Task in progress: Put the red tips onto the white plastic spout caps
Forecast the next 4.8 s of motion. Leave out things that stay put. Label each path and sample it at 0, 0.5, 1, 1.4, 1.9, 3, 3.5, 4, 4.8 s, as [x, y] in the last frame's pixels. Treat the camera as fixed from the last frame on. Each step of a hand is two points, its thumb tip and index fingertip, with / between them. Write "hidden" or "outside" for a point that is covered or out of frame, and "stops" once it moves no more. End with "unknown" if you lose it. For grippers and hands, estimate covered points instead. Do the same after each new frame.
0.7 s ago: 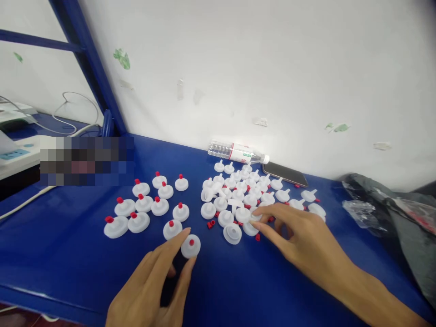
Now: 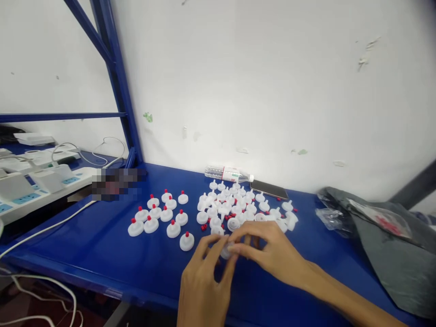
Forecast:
white spout cap with red tip: [187, 242] [187, 242] [187, 242] [187, 242] [176, 227] [189, 226] stops
white spout cap: [227, 250] [223, 250] [227, 250] [225, 252] [188, 239] stops
white spout cap: hidden hidden hidden hidden [232, 223] hidden [223, 248] stops
small red tip: hidden hidden [232, 242] [226, 245] [188, 232] stops
left hand: [231, 253]/[230, 238] [227, 255]/[226, 243] [224, 255]/[229, 242] [224, 255]/[224, 248] [191, 240]/[183, 231] unknown
right hand: [230, 241]/[229, 240] [237, 230]/[237, 231] [233, 242]/[229, 241] [232, 238]/[225, 236] [236, 230]/[228, 222] [234, 230]/[223, 223] [233, 231]/[226, 231] [235, 229]/[234, 234] [262, 254]/[240, 243]

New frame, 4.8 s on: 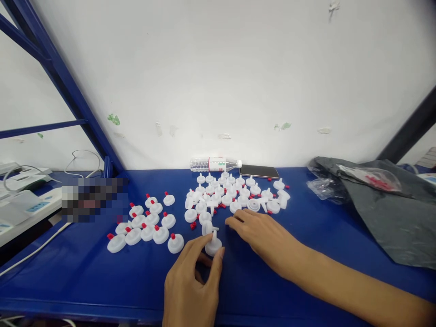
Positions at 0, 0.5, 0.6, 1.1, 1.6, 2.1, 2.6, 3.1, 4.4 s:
white spout cap: [213, 246] [215, 246] [216, 246] [220, 248] [220, 249] [194, 252] [161, 238] stops
white spout cap: hidden hidden hidden [234, 207] [234, 207] [234, 207] [224, 233] [224, 234] [224, 251]
small red tip: hidden [221, 227] [219, 232] [218, 236] [217, 241] [192, 246] [177, 239] [158, 232] [158, 232]
left hand: [219, 247]/[213, 238] [220, 248]/[213, 235] [220, 248]/[213, 233] [221, 253]/[215, 233] [220, 252]/[213, 231] [196, 255]/[192, 245] [194, 251]/[184, 240] [226, 252]/[220, 232] [225, 251]/[226, 259]
right hand: [256, 241]/[233, 234] [224, 223]/[213, 227] [221, 228]/[212, 231] [217, 234]/[209, 233] [216, 243]/[215, 240] [235, 202]/[229, 198] [225, 225]/[219, 217] [246, 209]/[250, 212] [219, 247]/[217, 244]

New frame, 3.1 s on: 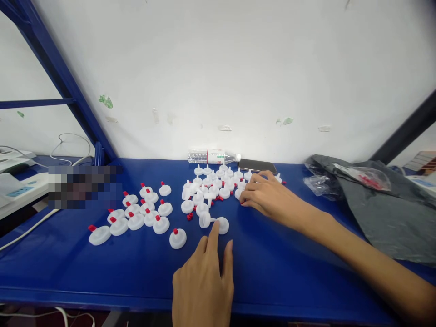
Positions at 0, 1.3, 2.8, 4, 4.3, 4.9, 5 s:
white spout cap: [221, 225] [221, 242] [169, 235] stops
white spout cap: [205, 219] [205, 219] [213, 231] [208, 238] [211, 239] [214, 241] [215, 241]
small red tip: hidden [219, 233] [166, 228] stops
left hand: [223, 243]/[216, 224] [222, 242]/[222, 249] [195, 245]/[182, 236] [213, 241]/[208, 231] [213, 242]/[215, 230] [212, 245]/[218, 236] [213, 245]/[217, 237]
right hand: [244, 202]/[247, 205] [217, 238]/[215, 235] [217, 242]/[212, 238] [226, 208]/[224, 210] [218, 225]/[211, 225] [215, 236]/[206, 232] [215, 236]/[207, 229]

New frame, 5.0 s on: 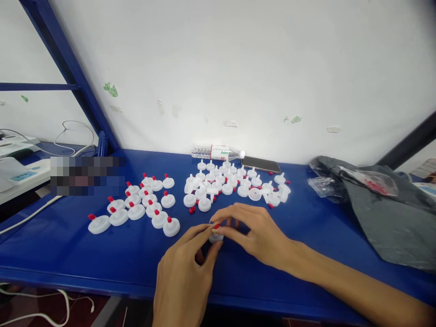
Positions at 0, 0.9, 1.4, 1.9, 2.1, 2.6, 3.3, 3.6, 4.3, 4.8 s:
white spout cap: [171, 227] [171, 227] [159, 226] [158, 224] [158, 224] [158, 224] [158, 224] [158, 224] [158, 224] [147, 221]
white spout cap: [216, 235] [185, 234] [174, 226] [174, 226] [174, 226] [174, 226] [174, 226] [174, 226] [174, 226] [165, 215]
white spout cap: hidden hidden [242, 193] [221, 217] [213, 228] [217, 232] [216, 232] [215, 232] [189, 236] [179, 225]
small red tip: [169, 220] [169, 220] [169, 220] [169, 220] [169, 220] [169, 220] [169, 220] [169, 220] [169, 220] [143, 216]
small red tip: [217, 226] [183, 227] [172, 219] [172, 219] [172, 219] [172, 219] [172, 219] [172, 219] [172, 219] [161, 208]
small red tip: hidden hidden hidden hidden hidden hidden hidden [218, 225] [188, 229] [176, 217]
left hand: [214, 239]/[219, 231] [185, 230]/[186, 228] [176, 221]/[168, 211] [218, 233]/[215, 210] [217, 233]/[213, 211] [217, 233]/[220, 218] [217, 233]/[208, 207] [216, 233]/[204, 208] [189, 234]/[184, 223] [178, 221]/[167, 211]
right hand: [217, 230]/[210, 223] [232, 201]/[227, 200] [244, 189]/[244, 190] [237, 196]/[233, 195] [226, 218]/[219, 216] [239, 194]/[237, 190] [230, 203]/[228, 203] [222, 228]/[214, 227] [234, 194]/[230, 196] [231, 201]/[223, 200]

